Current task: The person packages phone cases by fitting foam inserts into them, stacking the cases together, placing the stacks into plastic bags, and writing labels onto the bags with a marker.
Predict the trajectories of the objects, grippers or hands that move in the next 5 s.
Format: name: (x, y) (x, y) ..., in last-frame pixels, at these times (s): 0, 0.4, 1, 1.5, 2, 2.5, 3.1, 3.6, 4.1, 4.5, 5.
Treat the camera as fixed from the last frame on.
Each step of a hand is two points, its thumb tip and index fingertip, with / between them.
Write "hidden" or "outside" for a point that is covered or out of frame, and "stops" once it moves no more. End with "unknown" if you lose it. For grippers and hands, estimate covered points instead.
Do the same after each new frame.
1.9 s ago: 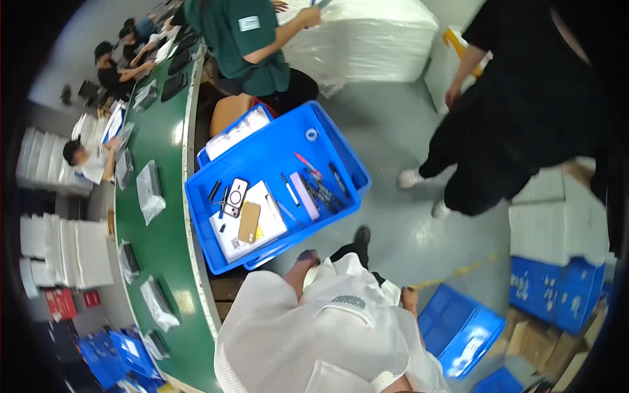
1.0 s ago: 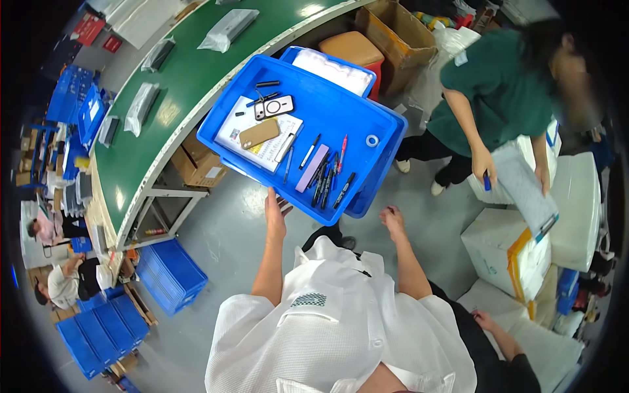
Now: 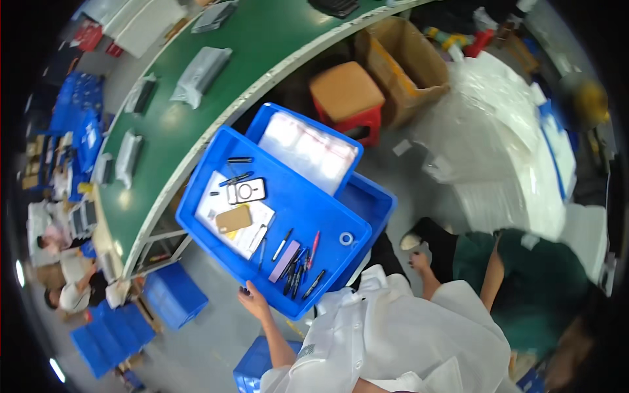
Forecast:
translucent plastic bag: hidden hidden (314, 146) (299, 159) (288, 94) (254, 45) (256, 46) (259, 50) (257, 47) (256, 40) (264, 31)
left hand: (252, 281)/(255, 283) (322, 217)/(312, 208) (314, 139)/(315, 146) (296, 160)/(298, 167) (273, 91)/(272, 95) (280, 43)/(272, 40) (280, 45)/(273, 43) (282, 48)/(275, 46) (280, 46)/(273, 43) (276, 44)/(270, 40) (282, 36)/(279, 32)
right hand: (411, 253)/(411, 253) (414, 245)/(414, 252) (449, 205)/(451, 208) (420, 110)/(419, 113) (315, 43)/(312, 37) (318, 45)/(313, 39) (319, 45)/(313, 39) (324, 50)/(315, 44) (326, 48)/(316, 42) (323, 45)/(314, 40) (320, 25)/(311, 18)

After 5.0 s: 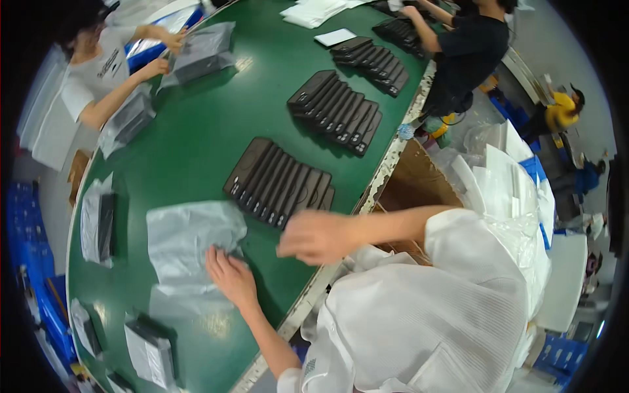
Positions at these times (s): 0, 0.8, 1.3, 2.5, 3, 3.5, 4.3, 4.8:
translucent plastic bag: (195, 257) (193, 250) (206, 262) (215, 260) (208, 267) (197, 272) (185, 230) (185, 230)
stack of black phone cases: (278, 184) (253, 184) (265, 186) (230, 249) (211, 254) (191, 236) (180, 199) (180, 199)
stack of black phone cases: (334, 111) (334, 111) (334, 111) (334, 111) (334, 111) (334, 111) (321, 142) (310, 144)
left hand: (229, 258)/(220, 250) (227, 252)/(220, 248) (237, 260)/(234, 258) (256, 308)/(244, 311) (257, 286)/(255, 283) (244, 314)/(242, 311) (368, 206)/(373, 201) (334, 171)/(324, 171)
right hand: (303, 258)/(283, 253) (280, 187)/(226, 170) (268, 216)/(246, 158) (249, 268)/(204, 237) (228, 271)/(186, 245) (206, 254)/(174, 229) (287, 110)/(294, 102) (313, 147)/(314, 115)

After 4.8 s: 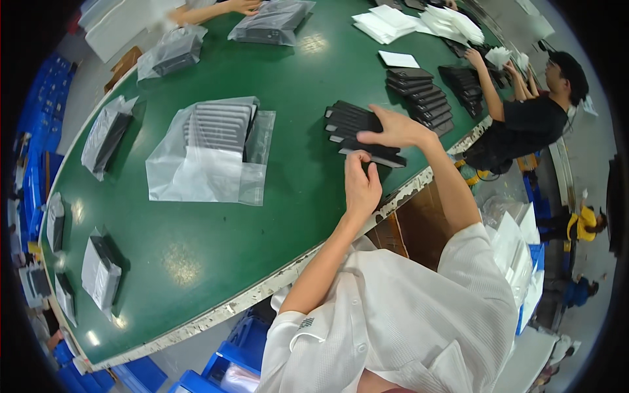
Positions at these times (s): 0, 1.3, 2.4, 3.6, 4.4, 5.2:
translucent plastic bag: (209, 154) (209, 154) (184, 173) (178, 191) (165, 192) (254, 159)
stack of black phone cases: (220, 133) (220, 133) (220, 133) (185, 144) (163, 165) (253, 125)
stack of black phone cases: (360, 133) (317, 192) (224, 197) (162, 215) (140, 261) (213, 175)
left hand: (372, 164)/(364, 159) (316, 211)/(302, 186) (179, 202)/(179, 201) (215, 252)/(197, 250) (142, 298)/(133, 281) (239, 243)/(228, 234)
right hand: (363, 135)/(372, 112) (336, 132)/(313, 162) (249, 200)/(229, 155) (189, 234)/(188, 175) (169, 95)/(172, 104) (333, 143)/(332, 138)

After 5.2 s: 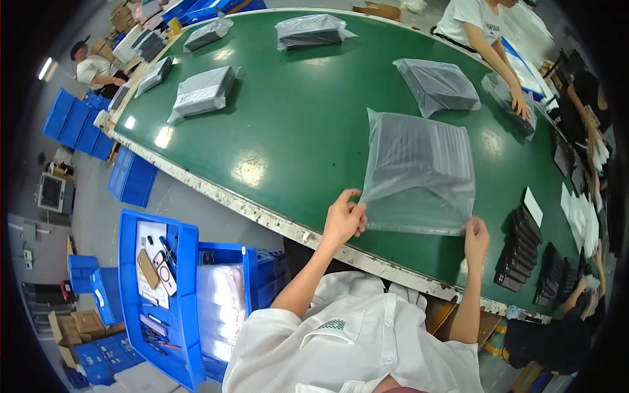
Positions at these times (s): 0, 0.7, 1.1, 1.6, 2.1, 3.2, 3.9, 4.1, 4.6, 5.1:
translucent plastic bag: (420, 172) (409, 185) (410, 179) (407, 173) (402, 174) (383, 174) (380, 184) (379, 178) (380, 183) (371, 175)
stack of black phone cases: (445, 153) (447, 167) (444, 163) (440, 160) (438, 160) (402, 155) stops
stack of black phone cases: (398, 149) (399, 164) (398, 157) (390, 160) (385, 159) (351, 166) stops
left hand: (364, 206)/(359, 192) (352, 228)/(352, 223) (346, 222)/(347, 216) (362, 194)/(343, 166) (355, 188)/(340, 176) (346, 229)/(339, 214) (344, 230)/(338, 217) (345, 228)/(337, 213) (333, 243)/(329, 227) (304, 238)/(300, 223)
right hand: (471, 219)/(471, 216) (417, 201)/(418, 202) (410, 190)/(416, 193) (447, 194)/(451, 196) (439, 194)/(445, 199) (353, 247)/(353, 239) (398, 273)/(397, 266) (445, 301)/(452, 296) (461, 248)/(466, 232) (452, 205)/(441, 183)

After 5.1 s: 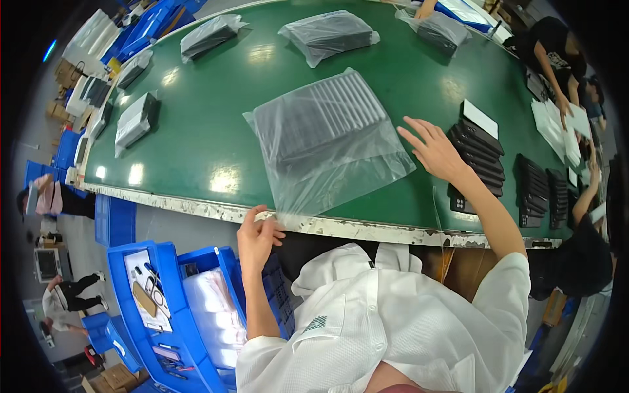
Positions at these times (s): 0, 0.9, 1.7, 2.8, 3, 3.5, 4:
translucent plastic bag: (324, 140) (308, 104) (329, 139) (334, 149) (332, 149) (328, 138) (326, 147)
stack of black phone cases: (346, 105) (344, 94) (362, 124) (368, 140) (365, 139) (358, 130) (359, 136)
stack of black phone cases: (290, 130) (281, 123) (296, 146) (300, 153) (296, 153) (297, 146) (302, 160)
left hand: (272, 222)/(266, 208) (217, 123)/(240, 137) (271, 198)/(276, 197) (260, 161)/(271, 164) (268, 168)/(264, 168) (286, 175)/(267, 165) (302, 195)/(276, 186)
right hand: (422, 150)/(401, 129) (398, 58)/(385, 65) (407, 147)/(396, 147) (403, 142)/(399, 157) (396, 146)/(395, 155) (384, 141)/(383, 146) (405, 168)/(415, 149)

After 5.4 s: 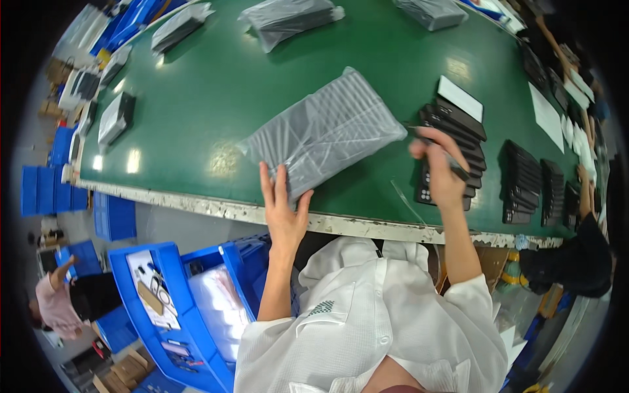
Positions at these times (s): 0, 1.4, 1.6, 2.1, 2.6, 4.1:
translucent plastic bag: (322, 135) (301, 136) (298, 134) (294, 136) (289, 130) (226, 103)
stack of black phone cases: (356, 113) (333, 108) (330, 106) (325, 108) (319, 104) (253, 81)
stack of black phone cases: (290, 150) (271, 153) (269, 152) (266, 153) (260, 147) (200, 122)
black marker: (439, 152) (349, 135) (353, 130) (350, 129) (371, 113) (532, 242)
left hand: (308, 192)/(281, 168) (293, 193)/(267, 169) (291, 193)/(264, 168) (286, 193)/(261, 170) (280, 189)/(254, 164) (254, 106)/(242, 73)
right hand: (429, 146)/(420, 130) (328, 143)/(335, 143) (331, 135)/(338, 135) (328, 132)/(335, 134) (350, 109)/(355, 113) (531, 227)/(533, 229)

